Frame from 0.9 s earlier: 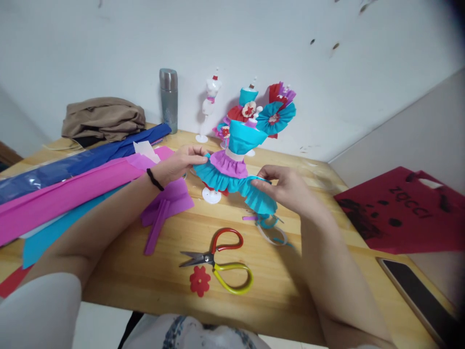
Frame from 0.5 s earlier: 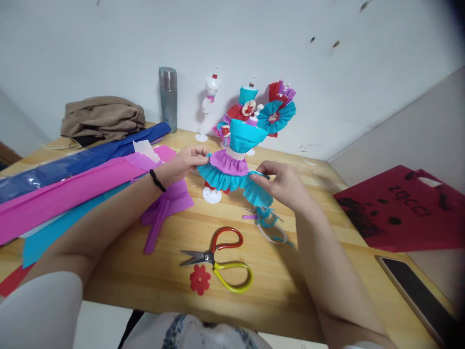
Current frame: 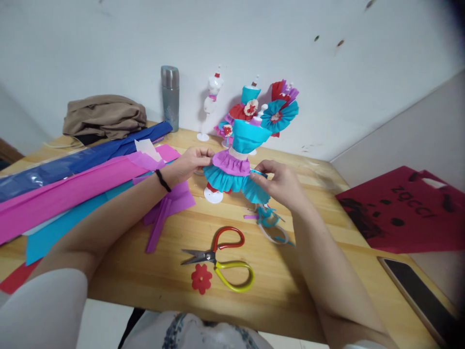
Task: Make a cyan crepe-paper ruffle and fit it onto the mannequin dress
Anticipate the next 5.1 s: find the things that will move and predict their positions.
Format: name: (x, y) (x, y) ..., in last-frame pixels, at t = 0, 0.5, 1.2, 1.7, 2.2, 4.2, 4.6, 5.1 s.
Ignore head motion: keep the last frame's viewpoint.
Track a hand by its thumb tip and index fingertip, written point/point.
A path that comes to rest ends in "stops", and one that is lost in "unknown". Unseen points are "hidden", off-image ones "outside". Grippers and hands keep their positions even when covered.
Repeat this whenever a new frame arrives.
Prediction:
left hand: (218, 162)/(216, 163) (219, 159)/(214, 162) (217, 156)/(211, 159) (234, 189)/(238, 174) (234, 177)/(235, 172) (222, 161)/(218, 170) (219, 168)/(224, 164) (220, 171)/(216, 166)
right hand: (250, 174)/(256, 179) (251, 171)/(255, 174) (248, 175)/(251, 179) (249, 173)/(252, 177) (250, 173)/(253, 175) (254, 178)/(250, 176) (257, 178)/(252, 178) (254, 184)/(249, 178)

